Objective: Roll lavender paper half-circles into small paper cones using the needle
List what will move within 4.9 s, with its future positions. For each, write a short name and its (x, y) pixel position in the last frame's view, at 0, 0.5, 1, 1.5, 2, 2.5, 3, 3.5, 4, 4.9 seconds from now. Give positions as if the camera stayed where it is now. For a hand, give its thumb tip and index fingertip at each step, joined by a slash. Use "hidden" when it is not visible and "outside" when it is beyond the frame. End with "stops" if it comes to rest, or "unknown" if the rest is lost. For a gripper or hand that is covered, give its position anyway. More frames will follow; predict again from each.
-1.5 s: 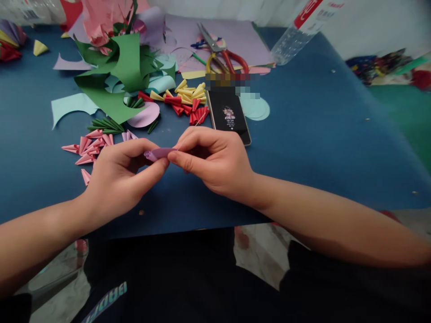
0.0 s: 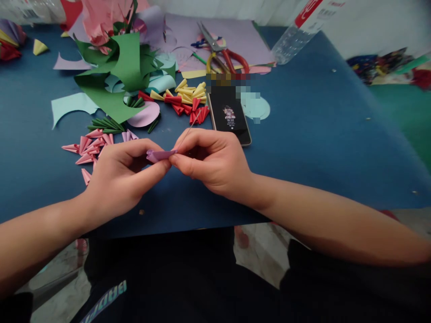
long thin metal needle: (188, 131) (196, 128) (196, 130) (195, 132) (192, 130) (195, 130) (198, 130) (204, 132) (205, 133) (199, 132)
left hand: (172, 163)/(170, 165) (175, 163)/(169, 163) (176, 161)/(168, 161) (174, 161)/(169, 165) (181, 166)/(170, 164) (179, 162)/(174, 161) (185, 166)/(174, 163) (177, 163)/(174, 166) (192, 173)/(176, 170) (191, 175)/(176, 170)
right hand: (160, 171)/(174, 162) (161, 169)/(170, 162) (160, 171)/(173, 158) (161, 167)/(171, 157) (163, 169)/(169, 155) (163, 166)/(173, 155) (162, 170)/(179, 159) (161, 172)/(186, 164) (163, 177)/(192, 166) (164, 177)/(185, 167)

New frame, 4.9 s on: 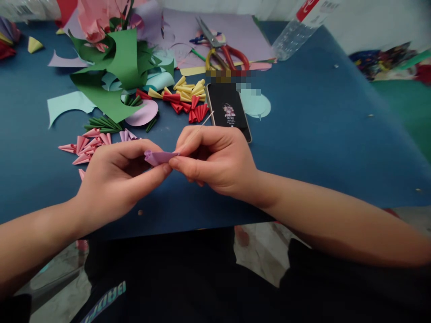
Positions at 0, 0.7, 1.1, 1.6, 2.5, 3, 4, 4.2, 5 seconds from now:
lavender rolled paper cone: (159, 158) (158, 154) (160, 159) (160, 157) (162, 157) (164, 157) (166, 155) (167, 156) (173, 159)
long thin metal needle: (197, 131) (191, 132) (188, 133) (189, 132) (191, 129) (194, 128) (201, 126) (202, 128) (206, 138)
left hand: (190, 175)/(174, 171) (172, 163)/(169, 164) (171, 168)/(167, 171) (171, 166)/(167, 167) (176, 170)/(168, 166) (180, 173)/(159, 170) (178, 167)/(160, 167) (189, 171)/(162, 168) (172, 172)/(166, 167)
right hand: (161, 178)/(183, 167) (161, 169)/(170, 158) (160, 174)/(179, 163) (162, 165)/(170, 161) (164, 163)/(168, 166) (164, 167)/(172, 167) (160, 174)/(174, 166) (159, 170)/(172, 167) (170, 166)/(174, 168)

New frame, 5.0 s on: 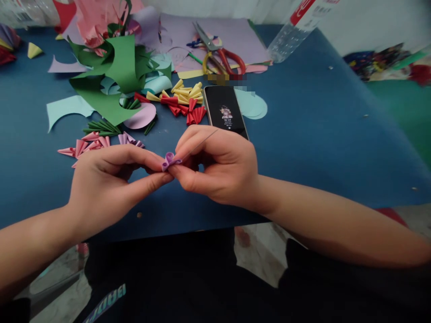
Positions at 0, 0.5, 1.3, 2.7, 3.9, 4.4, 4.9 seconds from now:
lavender rolled paper cone: (170, 161) (171, 166) (170, 166) (168, 162) (158, 165) (135, 159) (129, 154)
long thin metal needle: (202, 141) hidden hidden hidden (166, 149) (170, 148) (176, 153)
left hand: (170, 174)/(164, 170) (167, 174)/(163, 171) (165, 173)/(165, 168) (158, 167)/(180, 154) (155, 163)/(153, 161) (129, 154)/(116, 152) (132, 165)/(126, 152)
right hand: (168, 169)/(172, 171) (168, 174)/(176, 177) (170, 173)/(177, 177) (168, 163)/(171, 169) (170, 153)/(170, 150) (175, 151)/(171, 151) (146, 122)/(146, 130)

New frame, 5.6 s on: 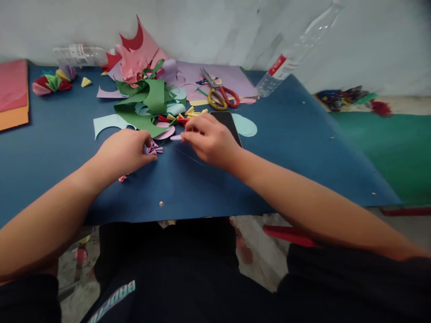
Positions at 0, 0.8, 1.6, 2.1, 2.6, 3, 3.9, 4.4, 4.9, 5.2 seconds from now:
lavender paper half-circle: (176, 137) (181, 167) (183, 168) (182, 168) (182, 168) (183, 167) (185, 177) stops
left hand: (153, 155)/(147, 151) (174, 188)/(180, 183) (174, 187)/(179, 177) (174, 185)/(178, 180) (176, 188)/(180, 180) (175, 186)/(174, 182) (169, 188)/(176, 187) (167, 190)/(175, 192) (168, 191)/(178, 187) (171, 189)/(179, 184)
right hand: (185, 138)/(181, 146) (193, 177)/(186, 181) (195, 180)/(188, 182) (195, 178)/(189, 178) (193, 182)/(185, 179) (192, 177)/(201, 179) (193, 178)/(188, 185) (188, 179)/(189, 184) (187, 181)/(187, 181) (187, 182)/(185, 177)

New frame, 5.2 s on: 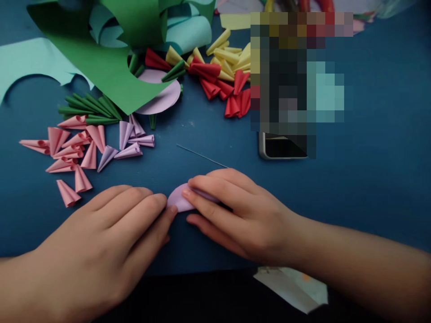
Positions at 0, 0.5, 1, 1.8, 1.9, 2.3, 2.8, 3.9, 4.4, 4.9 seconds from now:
lavender paper half-circle: (189, 198) (189, 198) (190, 197) (192, 199) (190, 198) (189, 204) (187, 207) (152, 208) (144, 207) (158, 202)
left hand: (159, 231)/(175, 215) (163, 232)/(173, 213) (155, 237)/(177, 214) (157, 240)/(173, 218) (158, 234)/(172, 216) (148, 216)/(176, 200) (159, 211)/(179, 198) (131, 216)/(141, 227) (154, 223)/(155, 184) (155, 202)/(158, 170)
right hand: (191, 215)/(187, 198) (189, 214)/(184, 193) (191, 213)/(185, 193) (208, 207)/(222, 213) (201, 210)/(217, 199) (201, 209)/(199, 200) (224, 215)/(198, 209) unknown

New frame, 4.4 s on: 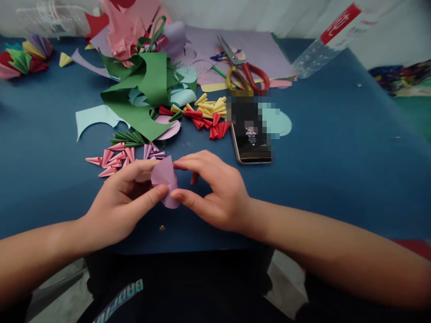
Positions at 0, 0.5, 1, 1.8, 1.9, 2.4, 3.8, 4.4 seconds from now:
lavender paper half-circle: (166, 182) (172, 186) (178, 196) (176, 203) (176, 203) (176, 205) (178, 192) (173, 182)
left hand: (172, 187)/(171, 172) (170, 186)/(172, 168) (180, 190)/(177, 186) (174, 192)/(178, 189) (175, 192)/(176, 187) (179, 195)/(181, 185) (166, 176)/(162, 184) (176, 185)/(166, 165)
right hand: (168, 195)/(172, 170) (168, 198)/(168, 182) (174, 189)/(179, 193) (177, 188)/(184, 195) (182, 182)/(188, 195) (181, 187)/(186, 198) (176, 184)/(199, 194) (179, 175)/(203, 188)

